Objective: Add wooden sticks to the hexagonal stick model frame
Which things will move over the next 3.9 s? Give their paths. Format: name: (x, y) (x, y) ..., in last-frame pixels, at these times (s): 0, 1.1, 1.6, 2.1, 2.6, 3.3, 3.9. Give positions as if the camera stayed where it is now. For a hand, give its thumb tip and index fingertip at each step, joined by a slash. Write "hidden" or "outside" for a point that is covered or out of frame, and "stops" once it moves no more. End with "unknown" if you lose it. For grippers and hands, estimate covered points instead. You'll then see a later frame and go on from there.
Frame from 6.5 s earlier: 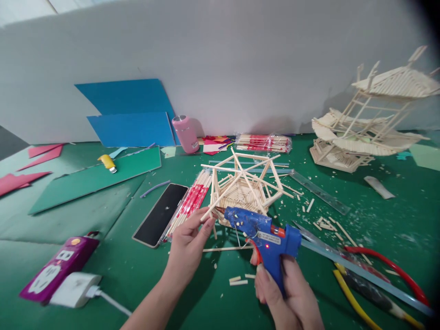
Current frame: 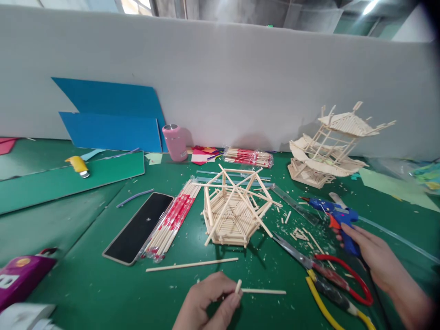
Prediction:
blue hot glue gun: (338, 216) (331, 224) stops
short wooden stick: (238, 287) (248, 261) (243, 250) (241, 238) (238, 236) stops
left hand: (240, 296)/(246, 311) (242, 255)/(245, 257) (235, 249)/(239, 245) (217, 257)/(213, 245) (217, 236)/(216, 225) (219, 236)/(221, 236) (217, 236)/(221, 236)
right hand: (348, 224)/(334, 224) (255, 279)/(252, 271) (238, 255)/(234, 252) (239, 234)/(239, 249) (232, 232)/(235, 248) (233, 232)/(235, 247) (233, 229)/(234, 243)

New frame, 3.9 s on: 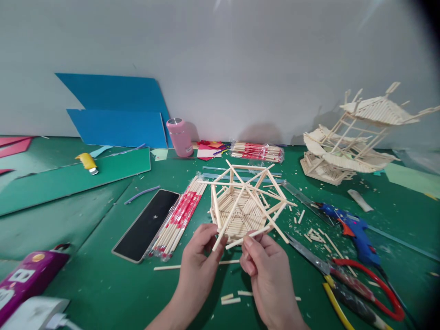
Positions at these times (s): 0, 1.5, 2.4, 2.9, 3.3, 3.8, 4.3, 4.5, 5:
short wooden stick: (249, 237) (246, 229) (246, 229) (246, 228) (246, 228) (248, 227) stops
right hand: (243, 232)/(244, 246) (241, 228)/(241, 241) (242, 227)/(242, 241) (243, 226)/(241, 239) (238, 229)/(233, 236) (233, 228)/(231, 231) (234, 228)/(231, 232) (233, 228)/(229, 231) (235, 228)/(227, 231)

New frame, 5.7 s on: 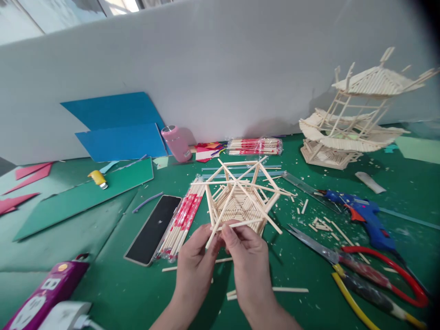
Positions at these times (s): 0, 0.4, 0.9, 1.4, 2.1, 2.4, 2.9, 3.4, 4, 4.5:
left hand: (223, 236)/(230, 232) (223, 235)/(230, 233) (224, 234)/(229, 230) (201, 262)/(201, 247) (255, 231)/(259, 228) (257, 227)/(258, 227) (259, 231)/(258, 227) (260, 230)/(258, 228) (260, 230)/(258, 228) (245, 236)/(246, 216)
right hand: (224, 228)/(221, 231) (224, 226)/(219, 232) (225, 227)/(219, 229) (253, 254)/(252, 252) (262, 228)/(261, 219) (261, 227)/(259, 230) (262, 226)/(258, 231) (262, 226)/(259, 233) (262, 227)/(259, 233) (268, 234)/(270, 219)

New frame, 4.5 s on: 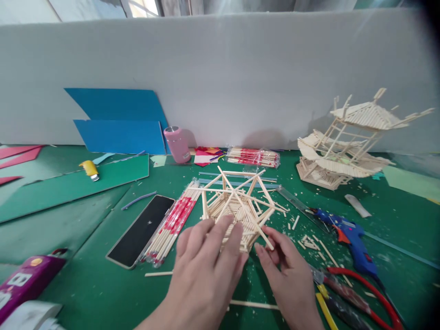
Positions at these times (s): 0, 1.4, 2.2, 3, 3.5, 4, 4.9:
left hand: (238, 248)/(241, 227) (251, 237)/(255, 235) (249, 241)/(253, 230) (206, 248)/(214, 238) stops
right hand: (259, 247)/(262, 232) (253, 238)/(250, 246) (253, 241)/(251, 234) (225, 234)/(221, 236) (224, 234)/(221, 236) (224, 232)/(222, 238) (223, 233)/(221, 234)

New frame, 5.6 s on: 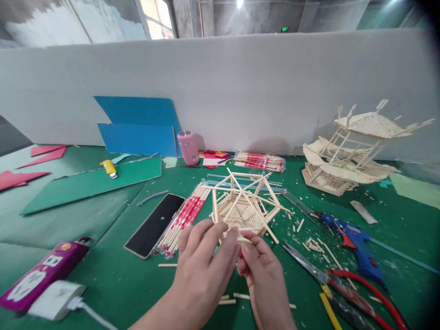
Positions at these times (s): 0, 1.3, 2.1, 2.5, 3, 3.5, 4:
short wooden stick: (243, 238) hidden (241, 230) stops
left hand: (229, 245)/(237, 233) (258, 236)/(254, 240) (216, 245)/(219, 227) (215, 242)/(224, 231) (217, 239)/(224, 232) stops
right hand: (244, 241)/(242, 236) (261, 233)/(254, 236) (234, 236)/(228, 231) (231, 226)/(226, 234) (232, 226)/(227, 231) stops

